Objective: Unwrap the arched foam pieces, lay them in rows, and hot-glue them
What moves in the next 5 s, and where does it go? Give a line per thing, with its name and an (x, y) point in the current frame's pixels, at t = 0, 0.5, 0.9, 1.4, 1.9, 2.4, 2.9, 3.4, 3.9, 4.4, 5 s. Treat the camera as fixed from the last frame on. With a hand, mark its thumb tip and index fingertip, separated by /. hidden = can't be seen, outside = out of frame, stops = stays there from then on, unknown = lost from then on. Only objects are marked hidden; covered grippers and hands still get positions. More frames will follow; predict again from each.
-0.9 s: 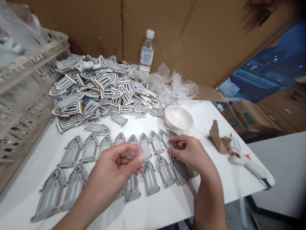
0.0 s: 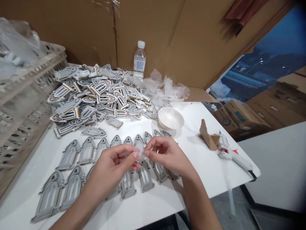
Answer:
stack of translucent film pieces: (140, 152) (138, 153) (138, 153) (139, 153) (138, 153) (139, 153) (138, 152) (145, 160) (149, 163) (145, 160) (145, 160)
left hand: (142, 153)/(140, 153) (144, 155)/(140, 154) (143, 157)/(141, 155) (144, 158)/(142, 156) (143, 157)/(141, 156) (144, 158)/(141, 156) (143, 157)/(140, 156) (147, 164)/(145, 163) (153, 166)/(151, 164) (148, 163)/(146, 160) (149, 163)/(145, 160)
right hand: (145, 153)/(147, 154) (178, 137)/(174, 137) (175, 137)/(169, 137) (174, 138)/(168, 136) (174, 141)/(168, 136) (173, 141)/(168, 137) (169, 142)/(167, 138) (152, 159)/(150, 152) (153, 164)/(153, 167) (189, 155)/(186, 160) (187, 157)/(184, 162)

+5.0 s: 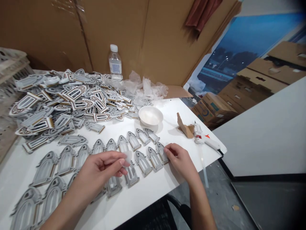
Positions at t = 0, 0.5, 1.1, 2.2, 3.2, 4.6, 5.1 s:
stack of translucent film pieces: (126, 157) (126, 157) (130, 166) (127, 161) (137, 155) (145, 164) (144, 164)
translucent arched film piece: hidden hidden (140, 163) (155, 158) hidden hidden hidden
left hand: (128, 159)/(128, 157) (127, 158)/(128, 157) (134, 167)/(133, 168) (130, 161)/(125, 167) (136, 172)/(128, 167) (140, 190)/(148, 178) (139, 190)/(147, 179)
right hand: (166, 148)/(165, 153) (164, 151)/(164, 150) (147, 161)/(147, 165) (160, 157)/(159, 161) (144, 151)/(144, 155) (147, 157)/(143, 161) (146, 158)/(148, 162)

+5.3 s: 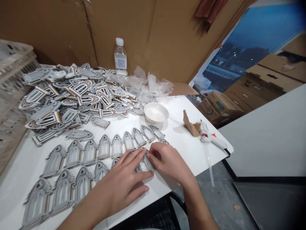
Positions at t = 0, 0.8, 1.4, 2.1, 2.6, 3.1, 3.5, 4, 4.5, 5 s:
stack of translucent film pieces: (149, 162) (149, 159) (160, 157) (160, 157) (160, 157) hidden hidden hidden hidden hidden
few translucent film pieces: hidden hidden hidden hidden (153, 117) (146, 157) (137, 166) (134, 168) (134, 169) (133, 171)
left hand: (145, 186)/(153, 175) (144, 185)/(154, 174) (142, 185)/(154, 176) (144, 185)/(154, 175) (139, 176)/(147, 167) (125, 201)/(132, 184) (129, 203)/(137, 184) stops
right hand: (151, 155)/(154, 158) (150, 163)/(160, 157) (156, 117)/(157, 112) (152, 107)/(155, 106) (154, 111)/(155, 113) (148, 156)/(149, 156) (141, 164)/(139, 163) (138, 167)/(135, 166) (139, 170)/(138, 172) (137, 176)/(135, 176)

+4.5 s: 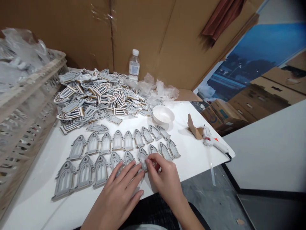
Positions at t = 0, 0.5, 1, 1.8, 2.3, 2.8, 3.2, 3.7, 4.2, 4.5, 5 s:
few translucent film pieces: (144, 160) (143, 162) (139, 167) (128, 167) (128, 167) (132, 169) hidden hidden hidden hidden hidden
left hand: (139, 190)/(146, 173) (140, 190)/(145, 172) (132, 187)/(139, 177) (125, 181)/(129, 177) (126, 179)/(129, 174) (128, 180)/(132, 167) (127, 179)/(132, 165) (127, 179)/(134, 167) (129, 179)/(136, 169) (125, 180)/(138, 167) (124, 182)/(136, 168)
right hand: (149, 161)/(147, 163) (147, 166)/(145, 166) (147, 168)/(142, 171) (132, 167)/(129, 169) (133, 170)/(127, 173) (158, 137)/(154, 136) (160, 112)/(163, 110) (159, 115)/(161, 113) stops

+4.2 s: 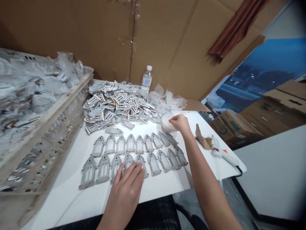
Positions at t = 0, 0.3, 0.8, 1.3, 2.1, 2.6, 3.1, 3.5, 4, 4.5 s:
small bunch of translucent film pieces: hidden hidden hidden (167, 122) (150, 137) (123, 164) (128, 162) (130, 168) (130, 169) (138, 169)
left hand: (141, 179)/(147, 171) (137, 180)/(149, 169) (136, 182)/(147, 170) (138, 180)/(146, 171) (133, 179)/(135, 167) (116, 171)/(114, 159) (109, 179)/(109, 165) (122, 194)/(135, 186) stops
right hand: (169, 121)/(171, 120) (169, 121)/(170, 120) (167, 122)/(169, 121) (169, 119)/(171, 119) (153, 132)/(154, 137) (127, 160)/(125, 164) (136, 156)/(129, 156) (136, 160)/(127, 167) (134, 161)/(126, 168) (143, 160)/(132, 165)

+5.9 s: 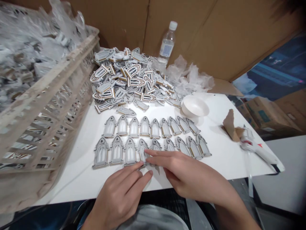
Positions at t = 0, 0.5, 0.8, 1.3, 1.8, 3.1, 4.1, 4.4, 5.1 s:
small bunch of translucent film pieces: (156, 167) (156, 164) (143, 154) (130, 153) (130, 154) (135, 166) (115, 152) (112, 155) (109, 155)
left hand: (139, 181)/(152, 174) (139, 181)/(152, 175) (137, 185)/(150, 178) (128, 184)/(139, 176) (128, 183)/(139, 173) (128, 184)/(139, 174) (127, 183)/(138, 175) (126, 181)/(135, 172) (127, 178)/(135, 172)
right hand: (166, 172)/(142, 162) (165, 162)/(144, 156) (152, 148)/(138, 137) (138, 149)/(128, 142) (141, 149)/(132, 147) (146, 169)/(130, 151) (124, 145)/(101, 133) (120, 150)/(95, 137) (119, 150)/(96, 140)

